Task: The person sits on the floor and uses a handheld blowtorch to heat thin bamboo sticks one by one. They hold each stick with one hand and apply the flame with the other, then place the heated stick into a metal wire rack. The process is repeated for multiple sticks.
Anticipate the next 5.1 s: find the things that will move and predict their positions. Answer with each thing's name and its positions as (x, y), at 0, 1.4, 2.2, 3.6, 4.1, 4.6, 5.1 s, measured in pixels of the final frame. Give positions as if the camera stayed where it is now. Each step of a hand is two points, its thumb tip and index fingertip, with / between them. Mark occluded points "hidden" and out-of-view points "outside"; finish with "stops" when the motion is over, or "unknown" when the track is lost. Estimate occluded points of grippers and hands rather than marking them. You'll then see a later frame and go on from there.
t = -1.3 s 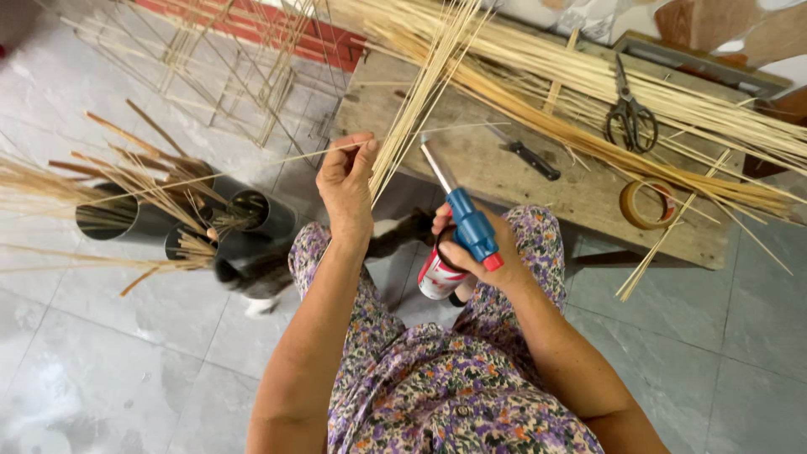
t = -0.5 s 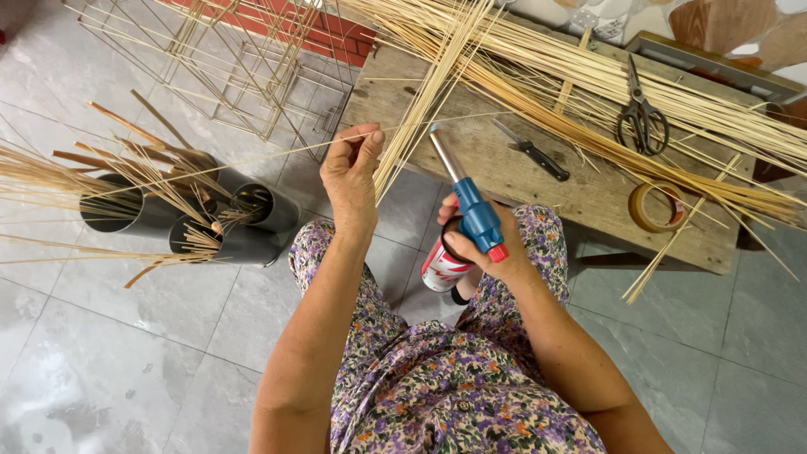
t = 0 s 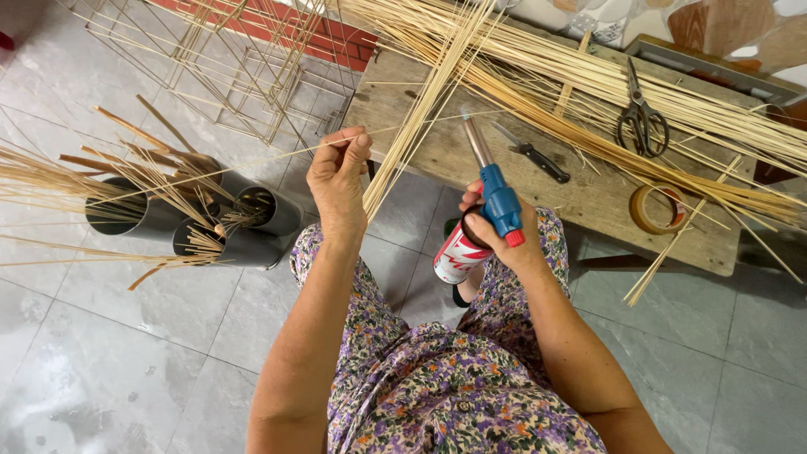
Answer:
blue blowtorch with red and white gas canister: (484, 219) (471, 192) (465, 235) (474, 218) (491, 205) (493, 204) (484, 200)
thin bamboo stick: (334, 143) (375, 183) (339, 160) (420, 175) (431, 190) (309, 146) outside
left hand: (363, 138)/(361, 133) (398, 172)/(405, 164) (346, 144)/(352, 142) (397, 175)/(403, 174) (407, 220)/(401, 203) (321, 153)/(327, 146) (181, 2)/outside
right hand: (469, 218)/(475, 189) (460, 191)/(458, 156) (455, 246)/(446, 206) (465, 222)/(456, 178) (484, 209)/(481, 171) (485, 205)/(484, 157) (475, 204)/(473, 169)

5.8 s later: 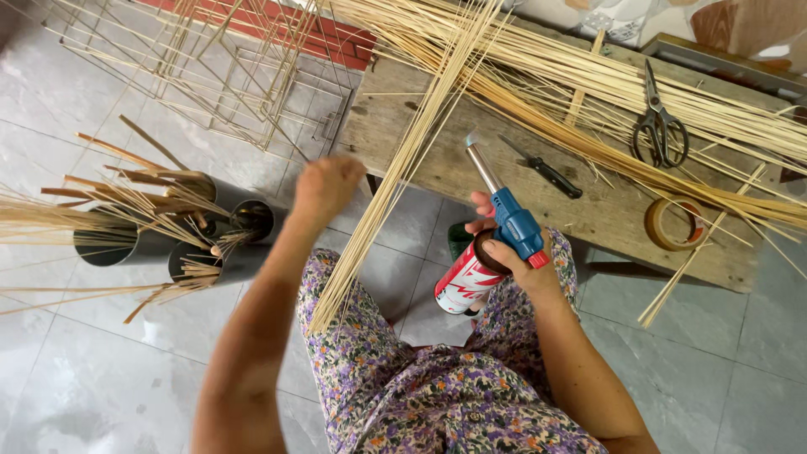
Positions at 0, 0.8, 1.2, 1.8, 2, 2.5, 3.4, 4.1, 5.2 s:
blue blowtorch with red and white gas canister: (499, 242) (487, 244) (484, 222) (461, 194) (462, 202) (465, 232) (437, 267) (483, 246) (580, 196)
thin bamboo stick: hidden hidden hidden hidden hidden hidden (428, 125) (441, 127) (454, 148)
left hand: (359, 164)/(356, 168) (380, 190)/(376, 188) (387, 197)/(387, 197) (361, 190)/(361, 191) (360, 185)/(361, 188) (352, 168)/(348, 169) (323, 212)/(326, 203) (321, 245)/(327, 232) (310, 264)/(317, 251)
right hand: (490, 244)/(488, 206) (475, 246)/(470, 210) (473, 227)/(467, 189) (450, 196)/(447, 164) (449, 202)/(447, 169) (453, 231)/(450, 200) (423, 280)/(406, 246) (473, 250)/(465, 213) (571, 196)/(582, 155)

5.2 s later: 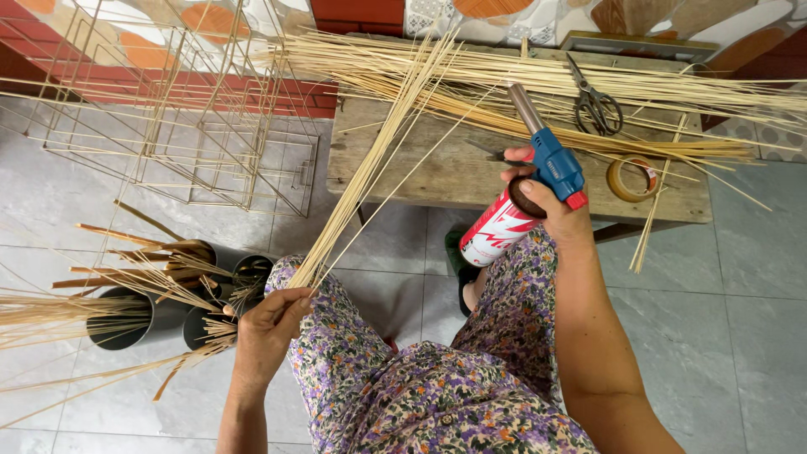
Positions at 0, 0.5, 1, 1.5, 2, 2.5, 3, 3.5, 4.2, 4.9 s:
blue blowtorch with red and white gas canister: (535, 185) (536, 183) (468, 251) (431, 289) (466, 252) (476, 238) (438, 250) (460, 244) (451, 281) (493, 228)
thin bamboo stick: (416, 169) (418, 170) (406, 171) (406, 137) (400, 162) (337, 152) (172, 214) (353, 230) (325, 242) (329, 236)
left hand: (306, 302)/(311, 290) (308, 305)/(312, 292) (306, 296)/(310, 283) (307, 280)/(311, 272) (307, 289)/(311, 277) (316, 255)/(321, 249) (359, 220)/(359, 219) (338, 253)/(331, 229) (331, 240)/(330, 234) (327, 240)/(327, 230)
right hand: (526, 187)/(527, 150) (526, 182)/(526, 147) (460, 261)/(445, 225) (421, 310)/(397, 277) (456, 260)/(440, 227) (467, 242)/(456, 208) (427, 258)/(416, 218) (449, 249)/(442, 214) (442, 293)/(425, 260) (486, 230)/(477, 198)

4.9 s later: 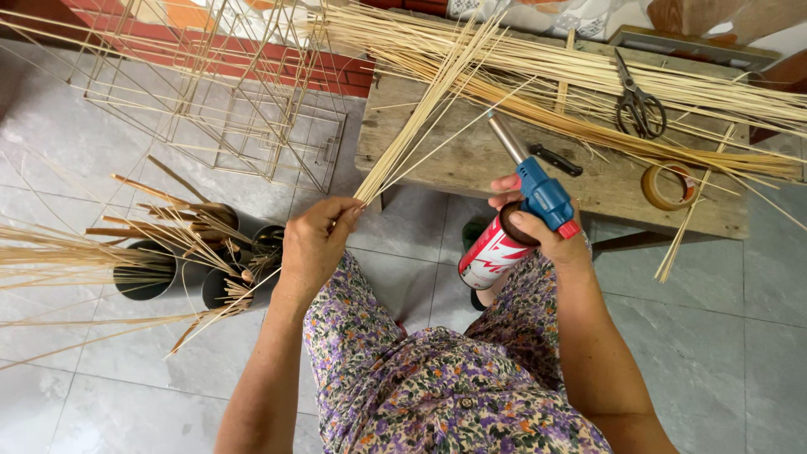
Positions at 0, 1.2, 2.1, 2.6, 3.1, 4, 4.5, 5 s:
blue blowtorch with red and white gas canister: (525, 214) (481, 237) (480, 221) (479, 218) (479, 215) (484, 230) (485, 231) (476, 254)
thin bamboo stick: (359, 206) (363, 199) (147, 37) (158, 22) (156, 35) hidden hidden hidden
thin bamboo stick: hidden hidden hidden hidden hidden hidden (393, 104) (420, 126)
left hand: (357, 209)/(357, 200) (358, 206)/(360, 197) (194, 50)/(192, 46) (231, 23)/(226, 27) (223, 27)/(216, 33) (362, 173)/(358, 175) (351, 163)/(349, 156) (358, 202)/(358, 189)
right hand: (517, 216)/(512, 183) (470, 247)/(459, 212) (472, 227)/(463, 188) (469, 223)/(461, 185) (468, 222)/(460, 183) (475, 234)/(468, 199) (476, 239)/(465, 201) (464, 270)/(448, 229)

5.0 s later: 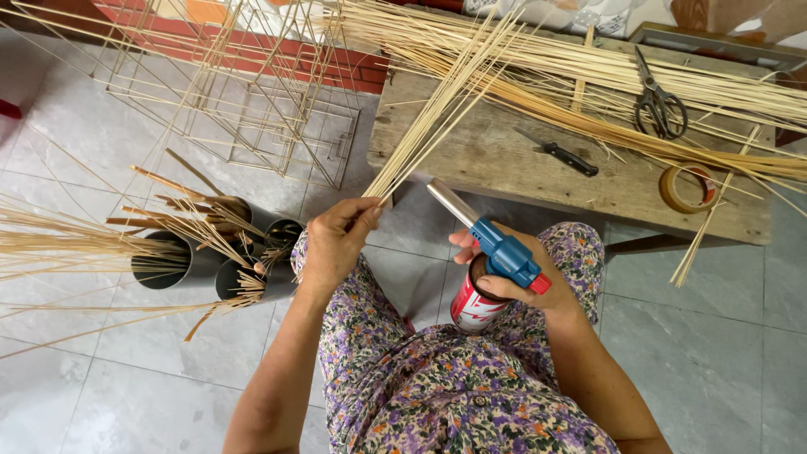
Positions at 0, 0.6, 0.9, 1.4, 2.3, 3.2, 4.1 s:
blue blowtorch with red and white gas canister: (496, 267) (533, 245) (551, 229) (582, 206) (647, 153) (526, 251) (518, 226)
thin bamboo stick: (441, 136) (455, 147) (465, 142) (478, 144) (485, 154) (469, 136) (322, 61)
left hand: (377, 210)/(377, 197) (370, 233)/(373, 221) (366, 239)/(367, 224) (366, 245)/(369, 231) (361, 256)/(364, 241) (368, 227)/(368, 213) (386, 117)/(385, 105)
right hand: (484, 283)/(467, 241) (522, 256)/(510, 213) (540, 239)/(531, 195) (572, 213)/(567, 168) (637, 152)/(641, 110) (514, 267)/(497, 226) (511, 233)/(495, 193)

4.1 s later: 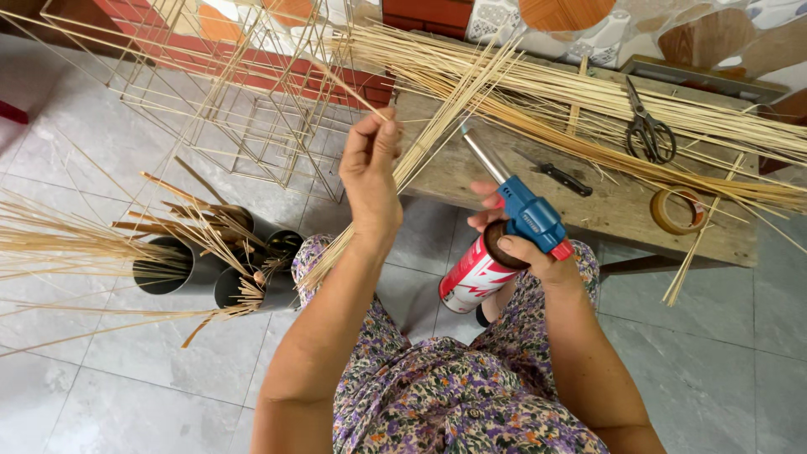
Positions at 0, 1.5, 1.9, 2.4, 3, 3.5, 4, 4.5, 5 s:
blue blowtorch with red and white gas canister: (513, 235) (494, 253) (509, 234) (544, 203) (502, 243) (549, 203) (499, 234) stops
thin bamboo stick: (332, 74) (387, 201) (386, 206) (384, 209) (381, 203) (377, 212) (289, 127) (218, 15) hidden
left hand: (390, 128)/(390, 117) (387, 204)/(391, 194) (384, 211)/(389, 200) (381, 214)/(386, 203) (382, 209)/(387, 198) (377, 218)/(381, 207) (317, 142)/(326, 132) (248, 28)/(250, 30) (315, 75)/(316, 63)
right hand: (507, 241)/(492, 202) (483, 266)/(466, 227) (500, 243)/(488, 200) (534, 208)/(525, 168) (492, 253)/(477, 212) (540, 209)/(528, 173) (492, 243)/(477, 207) (486, 240)/(472, 206) (494, 239)/(482, 206)

